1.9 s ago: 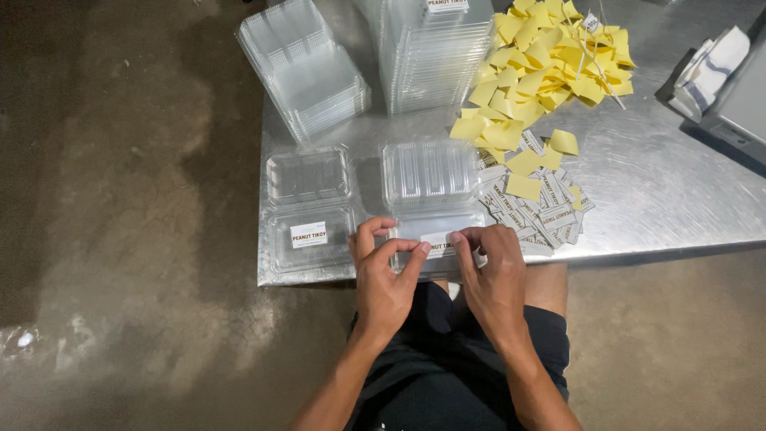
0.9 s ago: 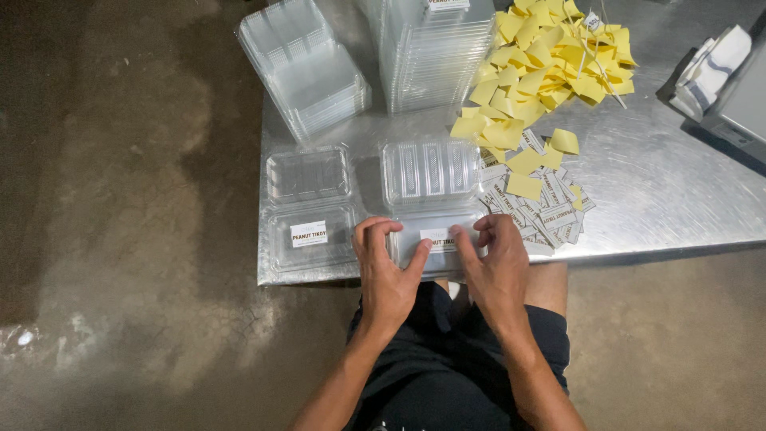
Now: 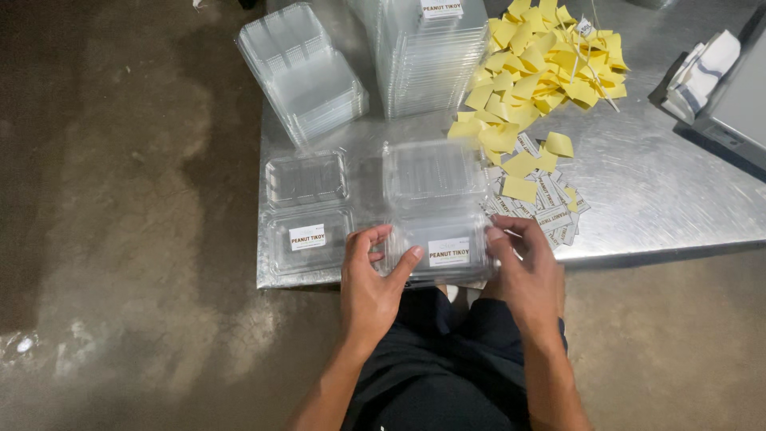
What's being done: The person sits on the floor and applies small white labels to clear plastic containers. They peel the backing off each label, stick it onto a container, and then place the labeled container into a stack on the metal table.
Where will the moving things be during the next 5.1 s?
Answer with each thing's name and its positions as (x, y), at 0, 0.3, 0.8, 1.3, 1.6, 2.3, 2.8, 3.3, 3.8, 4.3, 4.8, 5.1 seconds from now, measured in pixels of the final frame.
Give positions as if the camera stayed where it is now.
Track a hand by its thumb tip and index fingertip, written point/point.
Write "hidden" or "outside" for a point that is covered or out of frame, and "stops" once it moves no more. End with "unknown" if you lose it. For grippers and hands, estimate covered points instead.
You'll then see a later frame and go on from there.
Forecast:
clear plastic clamshell container: (437, 213) (426, 221) (295, 206) (308, 211) stops
white Peanut Tikoy label: (449, 253) (430, 253) (294, 233) (303, 236) stops
white Peanut Tikoy label: hidden hidden hidden (530, 186) (473, 235) (452, 257) (443, 253) (446, 254) (448, 259) (451, 247) (453, 267) (436, 256)
yellow label backing paper: hidden hidden hidden (531, 185) hidden hidden hidden hidden hidden hidden (472, 258) (514, 169)
left hand: (418, 249)/(390, 227) (395, 243)/(382, 224) (263, 232)/(248, 226) (274, 227)/(252, 221) (420, 251)/(414, 228) (452, 276)/(456, 263) (448, 264)/(451, 250) (456, 272)/(459, 260) (459, 279)/(459, 266) (461, 281)/(456, 267) (438, 267)/(442, 271) (429, 259)/(426, 250)
right hand: (495, 238)/(499, 228) (507, 222)/(502, 212) (523, 197)/(537, 181) (536, 183)/(542, 179) (484, 252)/(483, 236) (475, 250)/(485, 231) (468, 263)/(474, 243) (470, 269)/(483, 255) (485, 269)/(497, 261) (475, 267)/(491, 257) (485, 251)/(497, 243) (521, 204)/(532, 184)

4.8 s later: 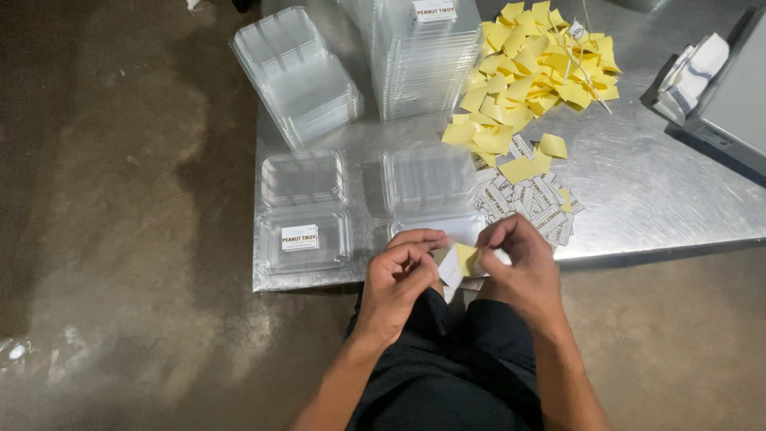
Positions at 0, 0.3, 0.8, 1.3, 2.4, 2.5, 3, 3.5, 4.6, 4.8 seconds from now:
clear plastic clamshell container: (432, 213) (432, 213) (432, 213) (432, 213) (432, 213) (432, 213) (434, 214) (412, 218) (304, 218) (304, 218)
white Peanut Tikoy label: (449, 268) (430, 256) (445, 241) (446, 244) (440, 242) (439, 242) (443, 243) (422, 244) (300, 244) (300, 244)
yellow label backing paper: (467, 259) (508, 170) (508, 170) (508, 170) (508, 170) (508, 170) (508, 170) hidden hidden hidden
left hand: (434, 269)/(438, 272) (425, 260)/(422, 252) (433, 256)/(415, 241) (434, 257)/(426, 258) (431, 253)/(421, 257) (432, 253)/(421, 256) (427, 243)/(388, 220) (392, 243)/(364, 213) (467, 270)/(463, 244) (460, 260)/(444, 235)
right hand: (481, 251)/(492, 243) (515, 205)/(527, 184) (466, 250)/(471, 241) (461, 239)/(470, 236) (453, 238)/(463, 235) (453, 238)/(464, 235) (473, 226)/(493, 218) (506, 224)/(506, 213) (486, 263)/(491, 254) (483, 268)/(489, 259)

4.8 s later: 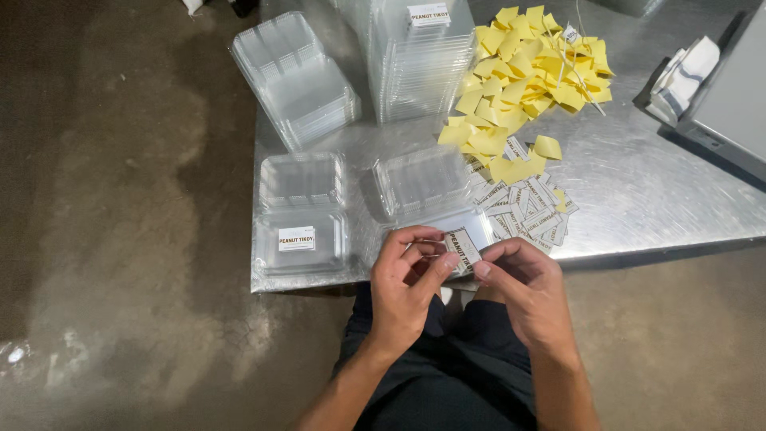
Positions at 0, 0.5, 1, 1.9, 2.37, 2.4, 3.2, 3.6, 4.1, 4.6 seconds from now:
white Peanut Tikoy label: (462, 250) (457, 260) (447, 247) (511, 135) (491, 135) (489, 136) (482, 131) (484, 129) (483, 126) (493, 209)
grey paper cutter with red-handled blade arm: (728, 104) (728, 104) (728, 104) (451, 95) (417, 97) (416, 99) (400, 98) (400, 97) (401, 99) (670, 119)
left hand: (455, 260)/(439, 235) (450, 256)/(439, 244) (450, 251)/(443, 231) (516, 133)/(519, 124) (486, 134)/(487, 131) (485, 134)/(485, 132) (481, 131)/(481, 125) (482, 131)/(481, 126) (479, 129)/(478, 124) (480, 218)/(484, 212)
right hand: (478, 268)/(484, 259) (465, 283)/(473, 278) (729, 209)/(742, 204) (513, 211)/(547, 179) (504, 204)/(536, 163) (506, 200)/(540, 159) (507, 212)/(537, 173) (501, 219)/(533, 180) (487, 228)/(522, 197) (498, 228)/(520, 208)

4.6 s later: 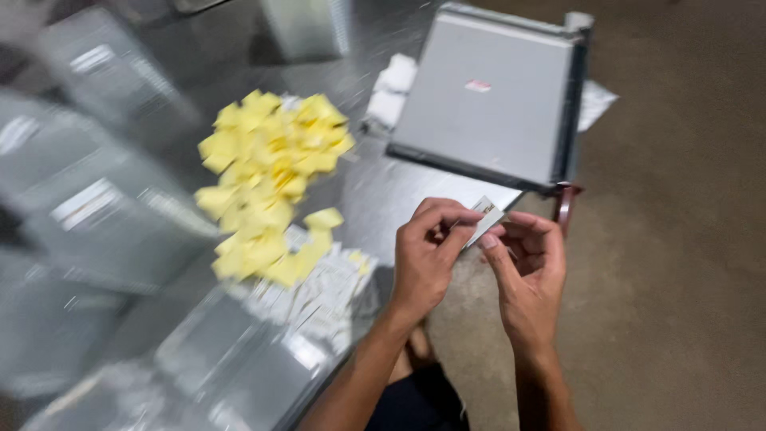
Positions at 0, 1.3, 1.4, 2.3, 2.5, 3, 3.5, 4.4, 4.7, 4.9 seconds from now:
clear plastic clamshell container: (239, 365) (239, 365) (239, 365) (239, 365) (239, 365) (239, 365) (386, 235) (392, 232) stops
white Peanut Tikoy label: (483, 220) (425, 269) (424, 269) (427, 260) (402, 266) (394, 257) (429, 254) (399, 266) stops
yellow label backing paper: hidden hidden hidden (459, 242) (470, 178) stops
left hand: (471, 230)/(475, 223) (438, 285)/(437, 272) (437, 284)/(438, 273) (409, 269)/(410, 273) (390, 267)/(391, 262) (409, 268)/(380, 245) (410, 284)/(393, 258) (390, 275)/(382, 275) stops
right hand: (490, 240)/(511, 218) (451, 277)/(471, 268) (451, 274)/(470, 267) (476, 227)/(483, 224) (490, 210)/(496, 194) (410, 279)/(421, 260) (449, 254)/(451, 248) (419, 259)/(425, 256) stops

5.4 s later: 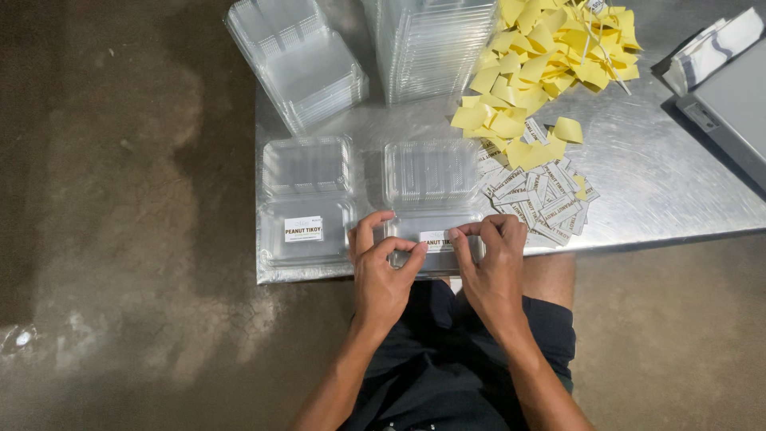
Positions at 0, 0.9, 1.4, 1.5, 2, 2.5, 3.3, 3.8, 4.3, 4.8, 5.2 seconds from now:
clear plastic clamshell container: (432, 208) (434, 204) (440, 192) (440, 191) (431, 185) (294, 195) (307, 197) stops
short stack of clear clamshell containers: hidden hidden hidden hidden (459, 223) (446, 220) (443, 210) (449, 203) stops
white Peanut Tikoy label: (437, 241) (450, 237) hidden hidden hidden (298, 224) (304, 224) stops
white Peanut Tikoy label: hidden hidden hidden hidden hidden hidden hidden (530, 212) (473, 233) (472, 243) (470, 244)
left hand: (429, 249)/(417, 254) (465, 277)/(456, 215) (461, 249)/(453, 203) (459, 249)/(452, 204) (432, 247)/(426, 200) (329, 261)/(308, 197) (440, 277)/(439, 227) (483, 258)/(484, 229) (476, 249)/(480, 239) (482, 263)/(485, 247) (483, 262)/(486, 249)
right hand: (451, 233)/(462, 230) (497, 229)/(495, 225) (513, 240)/(507, 227) (511, 238)/(506, 228) (518, 241)/(528, 235) (528, 265)/(529, 258) (521, 203)/(537, 198) (548, 207)/(554, 201) (504, 250)/(503, 234) (495, 255)/(502, 245) (495, 258)/(502, 246)

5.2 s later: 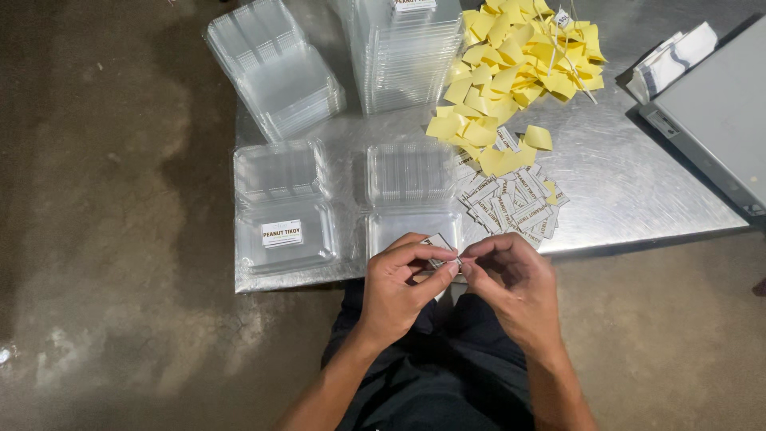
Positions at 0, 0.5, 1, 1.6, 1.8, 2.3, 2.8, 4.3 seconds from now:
white Peanut Tikoy label: (442, 251) (441, 254) (438, 252) (440, 255) (422, 247) (440, 230) (423, 242) (416, 239)
yellow label backing paper: hidden hidden hidden (483, 219) (501, 172) stops
left hand: (453, 269)/(456, 256) (455, 271)/(455, 260) (450, 265)/(450, 255) (428, 259)/(428, 258) (414, 253)/(411, 246) (411, 253)/(389, 231) (410, 251)/(402, 249) (411, 252)/(397, 257)
right hand: (466, 265)/(473, 252) (467, 265)/(484, 255) (464, 257)/(479, 245) (504, 203)/(510, 199) (496, 208)/(503, 193) (463, 242)/(468, 234) (444, 245)/(447, 238) (431, 237)/(439, 238)

